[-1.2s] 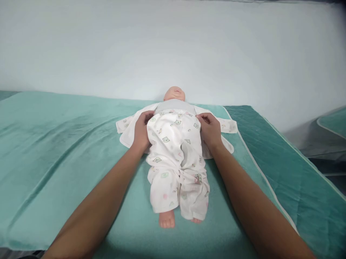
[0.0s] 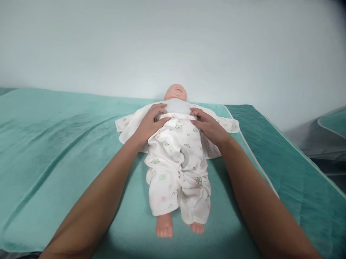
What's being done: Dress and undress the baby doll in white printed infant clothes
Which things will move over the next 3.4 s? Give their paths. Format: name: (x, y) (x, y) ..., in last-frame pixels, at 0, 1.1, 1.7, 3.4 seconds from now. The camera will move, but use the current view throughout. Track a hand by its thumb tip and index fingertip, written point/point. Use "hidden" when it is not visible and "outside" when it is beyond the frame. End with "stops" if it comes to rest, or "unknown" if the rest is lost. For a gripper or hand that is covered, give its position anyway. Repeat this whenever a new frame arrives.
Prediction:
white printed baby pants: (177, 162) (176, 155) (176, 156) (175, 151)
left hand: (169, 118)/(167, 117) (163, 103)/(159, 104) (164, 104)/(162, 107) (158, 121)/(157, 108)
right hand: (191, 121)/(190, 120) (183, 105)/(187, 109) (185, 105)/(186, 109) (191, 121)/(186, 112)

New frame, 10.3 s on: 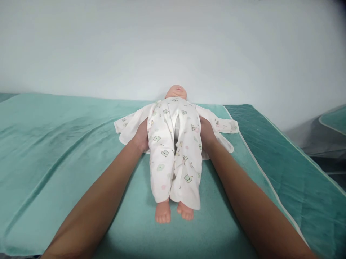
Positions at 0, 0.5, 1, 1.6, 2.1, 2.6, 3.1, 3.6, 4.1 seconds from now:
left hand: (158, 116)/(163, 115) (153, 112)/(165, 115) (154, 116)/(159, 120) (154, 116)/(160, 119) (158, 122)/(156, 125) (150, 128)/(151, 125) (155, 127)/(155, 130) (152, 118)/(145, 128) (148, 123)/(141, 129)
right hand: (190, 122)/(187, 119) (198, 122)/(194, 115) (172, 191)/(172, 188) (155, 217)/(155, 207) (145, 235)/(149, 233) (169, 199)/(173, 207) (156, 209)/(162, 201) (152, 228)/(153, 224) (152, 228)/(154, 229)

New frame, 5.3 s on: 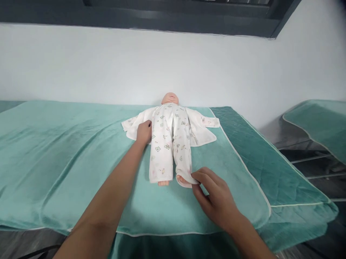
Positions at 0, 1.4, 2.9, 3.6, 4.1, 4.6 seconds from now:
left hand: (152, 125)/(150, 129) (157, 136)/(155, 138) (167, 142)/(167, 135) (158, 146)/(159, 147) (153, 142)/(156, 143) (134, 137)/(130, 133)
right hand: (196, 182)/(191, 183) (187, 145)/(183, 145) (182, 148)/(179, 145) (184, 149)/(181, 149) (191, 142)/(188, 145) (208, 136)/(213, 135)

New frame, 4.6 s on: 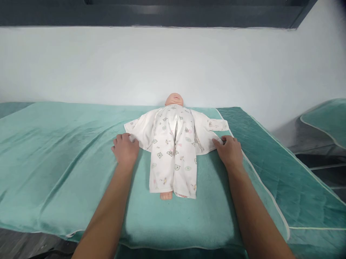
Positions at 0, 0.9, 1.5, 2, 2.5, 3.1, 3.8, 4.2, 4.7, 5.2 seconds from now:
left hand: (135, 140)/(131, 136) (132, 134)/(134, 138) (145, 122)/(148, 126) (163, 113)/(167, 116) (172, 105)/(173, 108) (173, 103)/(174, 104) (172, 104)/(174, 106) stops
right hand: (215, 140)/(221, 138) (183, 123)/(184, 127) (178, 110)/(179, 114) (187, 104)/(187, 108) (180, 109)/(177, 108) (177, 109)/(175, 106) (179, 108)/(175, 108) (181, 106)/(175, 106) (177, 108)/(174, 106) (175, 110)/(172, 109)

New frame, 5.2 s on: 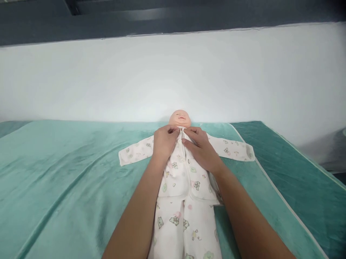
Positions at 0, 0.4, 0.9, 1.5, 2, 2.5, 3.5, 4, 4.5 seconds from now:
left hand: (179, 130)/(181, 132) (179, 131)/(181, 133) (180, 131)/(180, 131) (178, 126)/(179, 129) (179, 133)/(179, 128) (179, 136)/(182, 133) (175, 132)/(182, 132) (180, 136)/(185, 137) (181, 140)/(182, 142)
right hand: (184, 140)/(180, 137) (184, 139)/(181, 137) (185, 139)/(181, 134) (180, 133)/(180, 133) (181, 137)/(182, 134) (185, 134)/(184, 135) (182, 143)/(175, 140) (186, 154)/(187, 138) (189, 152)/(187, 146)

